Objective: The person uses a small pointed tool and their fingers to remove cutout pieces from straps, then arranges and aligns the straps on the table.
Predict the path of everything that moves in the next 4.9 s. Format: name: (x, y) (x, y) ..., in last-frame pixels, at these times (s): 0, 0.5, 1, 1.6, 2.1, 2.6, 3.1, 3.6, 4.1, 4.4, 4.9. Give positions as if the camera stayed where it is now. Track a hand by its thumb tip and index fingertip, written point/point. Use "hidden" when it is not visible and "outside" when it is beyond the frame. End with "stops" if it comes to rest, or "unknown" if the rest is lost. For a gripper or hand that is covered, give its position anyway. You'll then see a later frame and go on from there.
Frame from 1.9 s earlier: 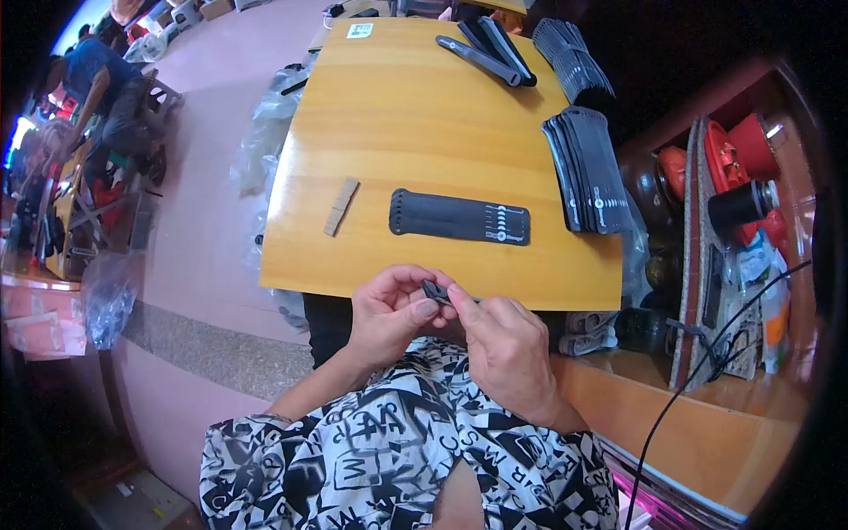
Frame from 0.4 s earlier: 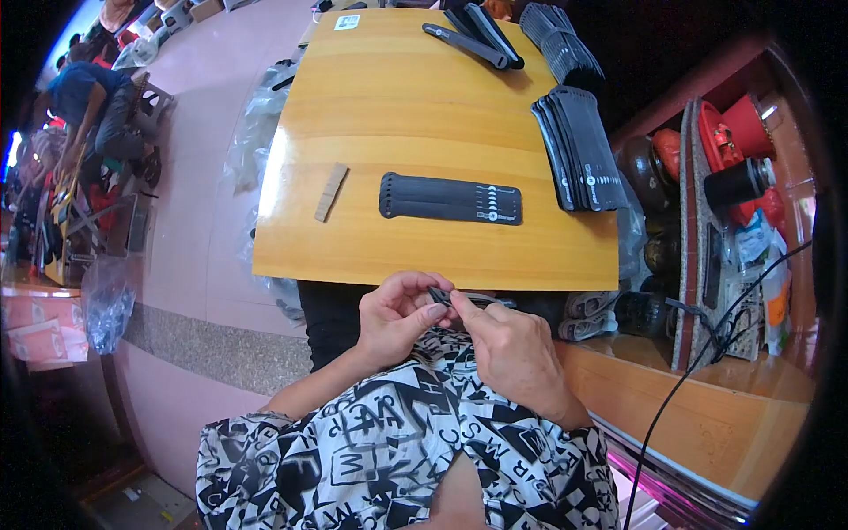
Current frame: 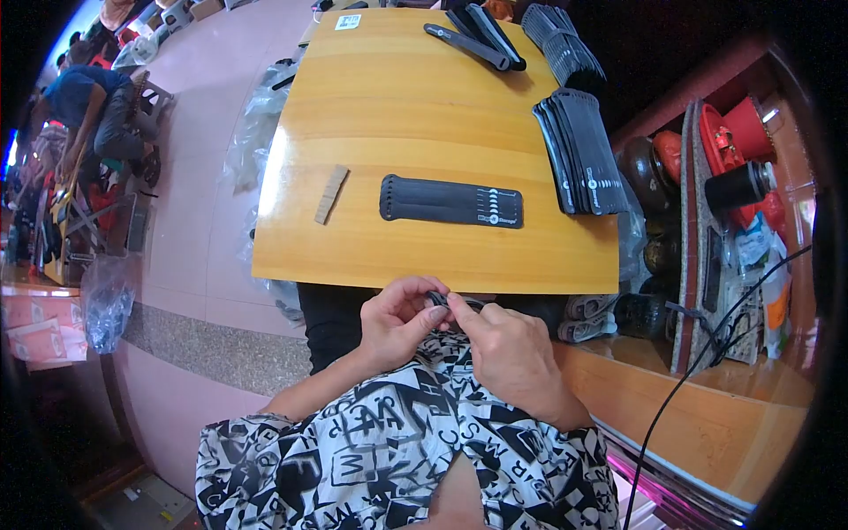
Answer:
small pointed metal tool: hidden hidden hidden hidden hidden hidden hidden (414, 292) (402, 274) (392, 259) (456, 44)
gray strap with white logo: (437, 299) (431, 290) (431, 296) (431, 297) (415, 287) (404, 287) (399, 284) (400, 286) (399, 300) (373, 275) (189, 220)
left hand: (440, 308)/(438, 286) (437, 297)/(433, 280) (439, 303)/(433, 286) (444, 313)/(425, 288) (421, 293)/(400, 290) (411, 296)/(393, 307) (405, 299)/(387, 303) (392, 293)/(381, 309) (391, 321)/(383, 320) (378, 294)/(364, 293) (126, 258)/(133, 255)
right hand: (481, 335)/(459, 296) (468, 325)/(450, 280) (456, 316)/(442, 289) (450, 314)/(433, 293) (438, 299)/(426, 279) (429, 305)/(409, 282) (429, 301)/(406, 278) (428, 302)/(404, 286) (398, 317)/(416, 318) (377, 274)/(399, 286) (428, 42)/(424, 70)

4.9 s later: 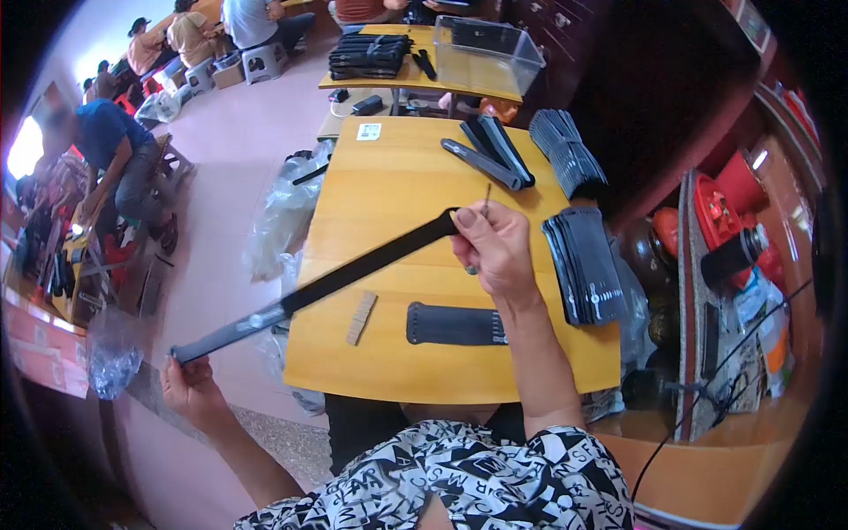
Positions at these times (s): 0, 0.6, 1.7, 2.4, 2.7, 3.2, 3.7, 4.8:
small pointed metal tool: (485, 212) (497, 204) (447, 381) hidden hidden hidden (464, 404) hidden
black hook-and-loop strap: (374, 260) (445, 214) stops
gray strap with white logo: (231, 334) (319, 378) (430, 390) (421, 392) (425, 393) (434, 406) (461, 414) (462, 417)
left hand: (168, 358)/(176, 358) (240, 373)/(247, 371) (407, 388)/(412, 375) (412, 395)/(416, 380) (418, 399)/(419, 379) (431, 408)/(435, 399) (452, 415)/(457, 407) (455, 418)/(460, 410)
right hand: (460, 211)/(456, 237) (489, 210)/(503, 223) (460, 391)/(451, 367) (455, 417)/(436, 390) (460, 416)/(438, 391) (467, 427)/(452, 405) (489, 423)/(479, 401) (495, 438)/(486, 421)

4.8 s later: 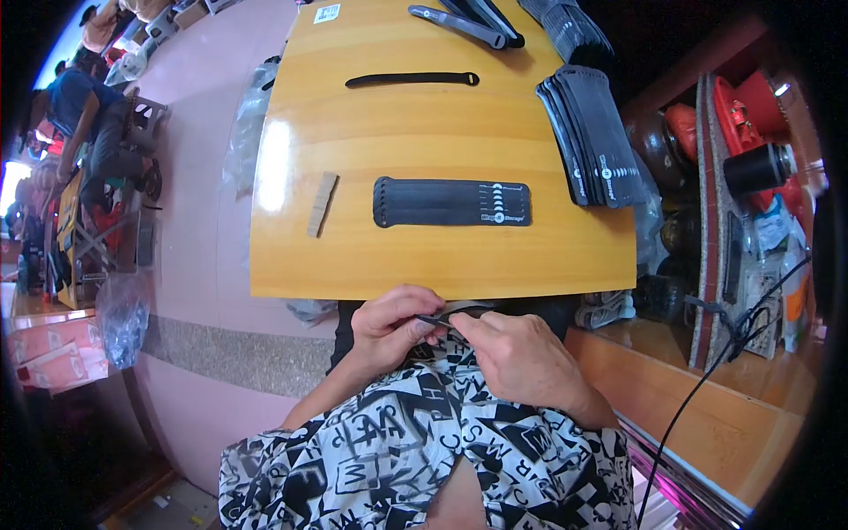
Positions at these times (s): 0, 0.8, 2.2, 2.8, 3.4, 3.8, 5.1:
gray strap with white logo: (437, 319) (455, 310) (428, 301) (432, 299) stops
left hand: (429, 321)/(435, 310) (432, 323)/(437, 313) (427, 311)/(431, 290) (423, 304)/(434, 285) (425, 305)/(435, 285) (425, 306)/(433, 293) (426, 308)/(431, 291)
right hand: (481, 349)/(469, 325) (477, 343)/(469, 331) (471, 335)/(455, 307) (477, 330)/(466, 303) (476, 332)/(459, 300) (476, 331)/(455, 296) (462, 321)/(444, 296)

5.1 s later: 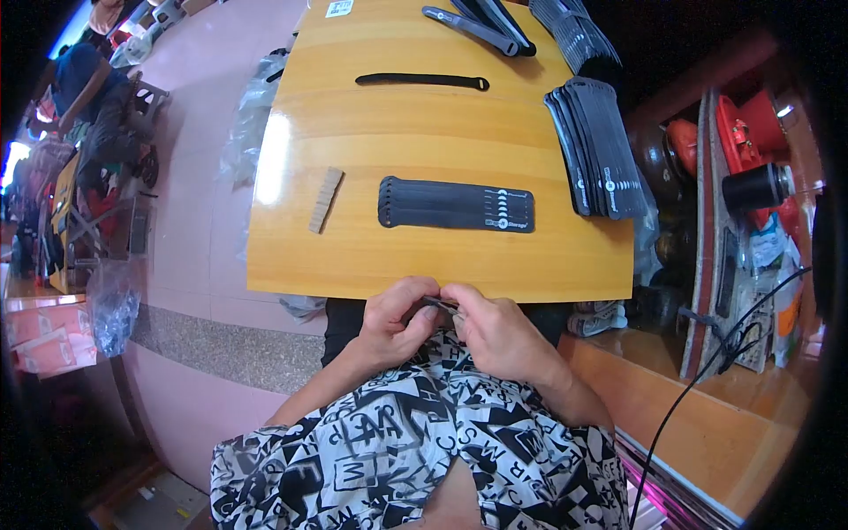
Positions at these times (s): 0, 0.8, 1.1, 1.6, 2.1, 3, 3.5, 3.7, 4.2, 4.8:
small pointed metal tool: (453, 313) (441, 304) (436, 300) (435, 297) (447, 304) (421, 274) (423, 255) (433, 250) (391, 240) (317, 261)
gray strap with white logo: (439, 305) (413, 276) (420, 286) (416, 277) (409, 272) (407, 289) (393, 303) (393, 302) (364, 284) (295, 262)
left hand: (429, 310)/(434, 293) (415, 284)/(408, 288) (410, 293)/(403, 304) (411, 285)/(409, 293) (412, 284)/(398, 293) (407, 310)/(394, 315) (389, 290)/(385, 303) (371, 274)/(378, 288) (345, 269)/(354, 280) (290, 280)/(291, 281)
right hand: (465, 324)/(448, 299) (449, 306)/(423, 270) (445, 311)/(424, 280) (443, 302)/(417, 275) (425, 290)/(414, 258) (411, 300)/(430, 314) (406, 276)/(409, 287) (407, 271)/(414, 278) (359, 265)/(386, 276) (278, 284)/(325, 284)

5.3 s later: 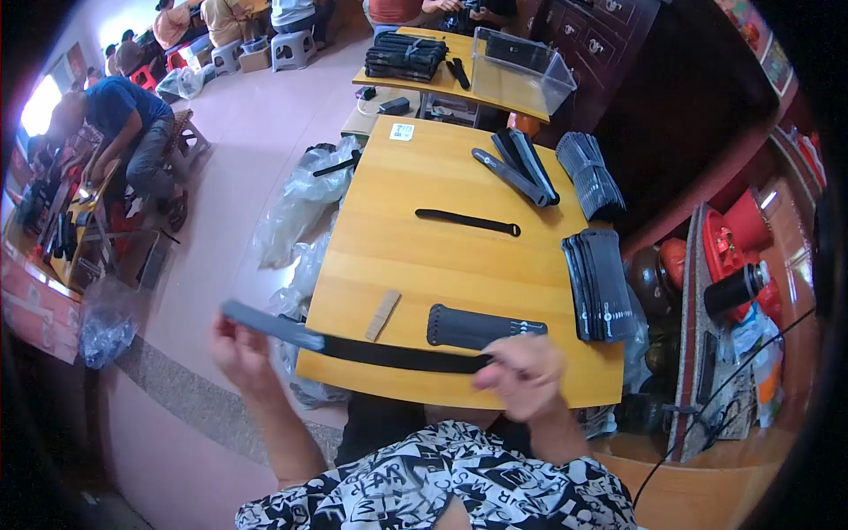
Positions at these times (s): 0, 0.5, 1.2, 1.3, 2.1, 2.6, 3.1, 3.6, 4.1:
small pointed metal tool: (484, 296) (519, 255) (437, 400) (439, 401) (457, 405) (461, 405) (467, 402) (472, 395) (499, 395)
black hook-and-loop strap: (404, 358) (467, 258) stops
gray strap with white logo: (272, 325) (278, 359) (427, 384) (430, 388) (441, 382) (446, 383) (451, 379) (456, 377) (469, 394)
left hand: (218, 309)/(224, 314) (209, 363)/(215, 356) (412, 387)/(420, 382) (416, 390)/(425, 384) (431, 388)/(436, 384) (438, 391)/(444, 385) (444, 386)/(449, 384) (455, 385)/(456, 386) (463, 401)/(460, 403)
right hand: (478, 370)/(493, 371) (509, 259)/(522, 267) (438, 410)/(434, 382) (447, 413)/(440, 385) (463, 413)/(459, 378) (468, 409)/(461, 377) (474, 407)/(468, 374) (475, 396)/(468, 372) (469, 408)/(484, 396)

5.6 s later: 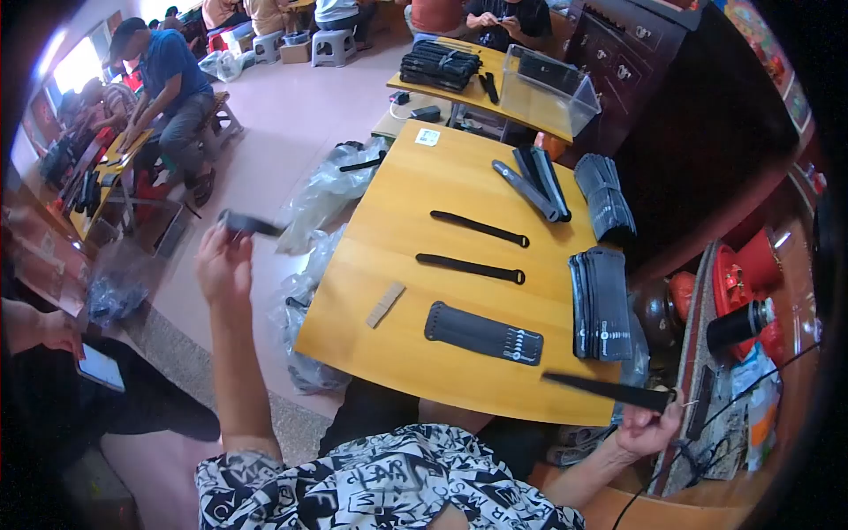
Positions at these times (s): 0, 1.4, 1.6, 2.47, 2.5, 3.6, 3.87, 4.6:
small pointed metal tool: (681, 404) (518, 391) (529, 385) (551, 368) (552, 367) (550, 360) stops
gray strap with white logo: (250, 224) (399, 209) stops
gray strap with white logo: (610, 390) (459, 371) (465, 360) (482, 357) (483, 356) (482, 350) stops
left hand: (218, 226)/(224, 220) (430, 341)/(430, 321) (430, 336)/(429, 316) (425, 338)/(426, 340) (426, 337)/(427, 339) (427, 336)/(424, 332) (428, 336)/(425, 332) (422, 335)/(412, 334)
right hand: (679, 405)/(664, 397) (504, 394)/(499, 385) (525, 391)/(513, 384) (536, 370)/(535, 371) (537, 369)/(536, 370) (535, 360)/(537, 365) (536, 360)/(539, 365) (536, 360)/(546, 355)

